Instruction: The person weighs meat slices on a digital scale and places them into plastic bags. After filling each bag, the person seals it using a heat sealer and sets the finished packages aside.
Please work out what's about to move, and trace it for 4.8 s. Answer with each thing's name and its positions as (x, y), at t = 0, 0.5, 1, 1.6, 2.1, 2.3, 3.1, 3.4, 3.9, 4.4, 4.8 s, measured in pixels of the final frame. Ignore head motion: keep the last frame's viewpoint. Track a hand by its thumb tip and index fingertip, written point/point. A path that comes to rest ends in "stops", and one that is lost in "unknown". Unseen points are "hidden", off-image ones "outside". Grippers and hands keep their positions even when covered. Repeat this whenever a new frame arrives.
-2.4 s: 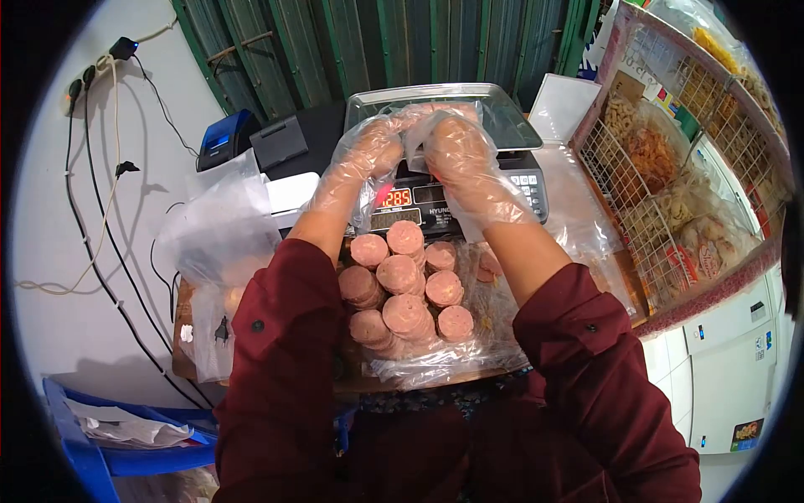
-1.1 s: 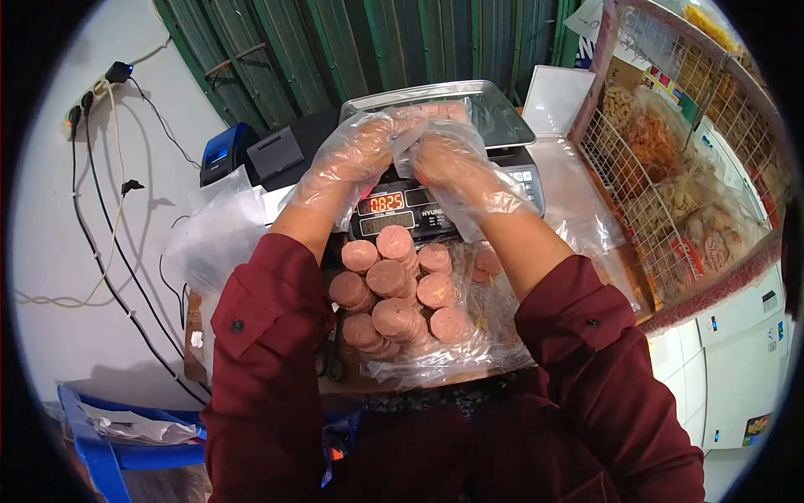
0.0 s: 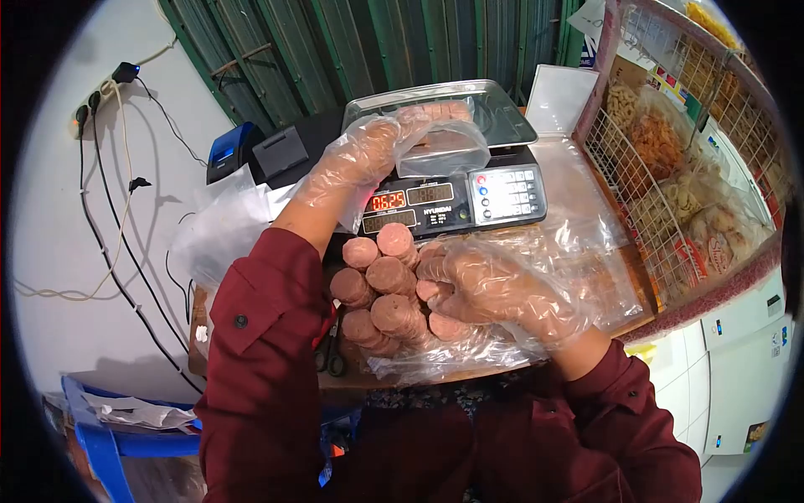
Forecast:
clear plastic bag of meat slices: (437, 136) (436, 134) (424, 132) (417, 134) (424, 131) (428, 131) (440, 137) (440, 135) (438, 132) (427, 131) (425, 132)
round pink meat slice: (433, 287) (453, 167) hidden hidden hidden hidden hidden hidden hidden hidden hidden
round pink meat slice: hidden (438, 286) (438, 286) (438, 286) (438, 286) (438, 286) (435, 287) (436, 280) (457, 177) hidden hidden
left hand: (391, 141)/(405, 129) (399, 143)/(421, 120) (391, 144)/(399, 132) (412, 133)/(418, 113) (393, 142)/(414, 117) (414, 135)/(420, 121) (426, 135)/(424, 130) (433, 141)/(427, 132) (407, 137)/(424, 126) (391, 141)/(417, 122) (399, 143)/(422, 125)
right hand: (439, 293)/(435, 275) (470, 159)/(445, 170) (435, 118)/(439, 125) (425, 131)/(432, 127) (439, 159)/(437, 155) (438, 166)/(431, 155) (442, 277)/(442, 268) (442, 285)/(438, 275) (457, 170)/(452, 174) (437, 140)/(440, 141) (439, 133)/(442, 130)

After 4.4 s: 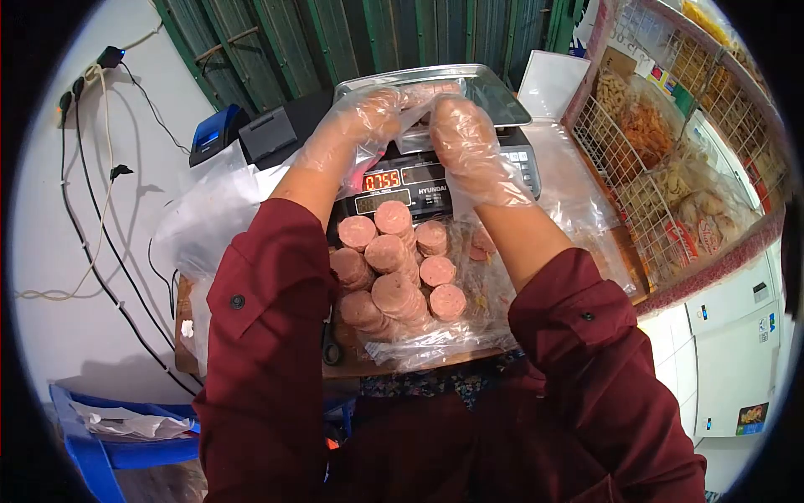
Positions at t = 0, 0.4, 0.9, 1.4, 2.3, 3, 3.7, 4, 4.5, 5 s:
left hand: (384, 120)/(410, 103) (394, 121)/(417, 105) (382, 120)/(411, 100) (402, 114)/(427, 97) (382, 120)/(406, 101) (396, 120)/(407, 106) (396, 117)/(408, 107) (395, 117)/(419, 108) (401, 116)/(402, 107) (401, 119)/(422, 103)
right hand: (433, 119)/(435, 120) (435, 112)/(438, 110) (436, 117)/(435, 115) (434, 110)/(435, 108) (419, 137)/(422, 124) (434, 156)/(440, 144) (434, 241)/(421, 231) (436, 242)/(433, 235) (433, 245)/(438, 235) (437, 213)/(438, 211)

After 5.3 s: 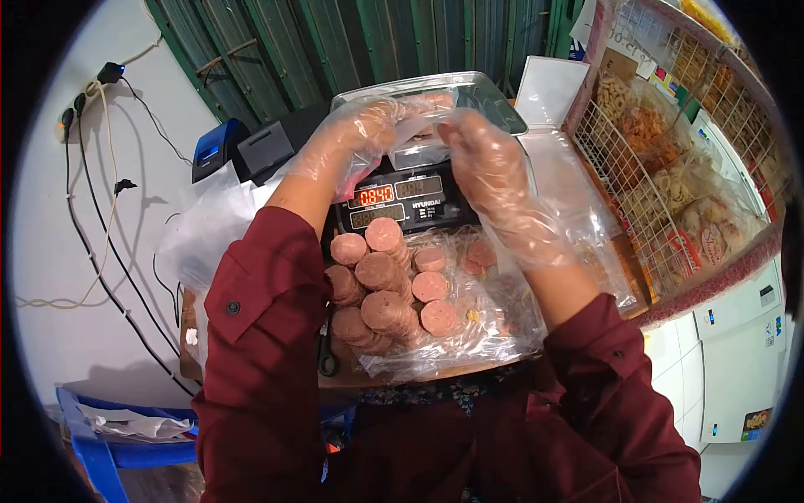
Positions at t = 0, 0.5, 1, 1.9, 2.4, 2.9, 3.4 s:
left hand: (418, 127)/(426, 117) (415, 131)/(434, 107) (381, 139)/(416, 107) (352, 150)/(387, 120) (363, 132)/(398, 109) (385, 119)/(402, 110) (404, 119)/(407, 109)
right hand: (451, 136)/(453, 132) (437, 126)/(439, 124) (434, 134)/(423, 124) (440, 164)/(445, 158) (440, 161)/(440, 146) (438, 157)/(436, 135) (436, 164)/(437, 148)

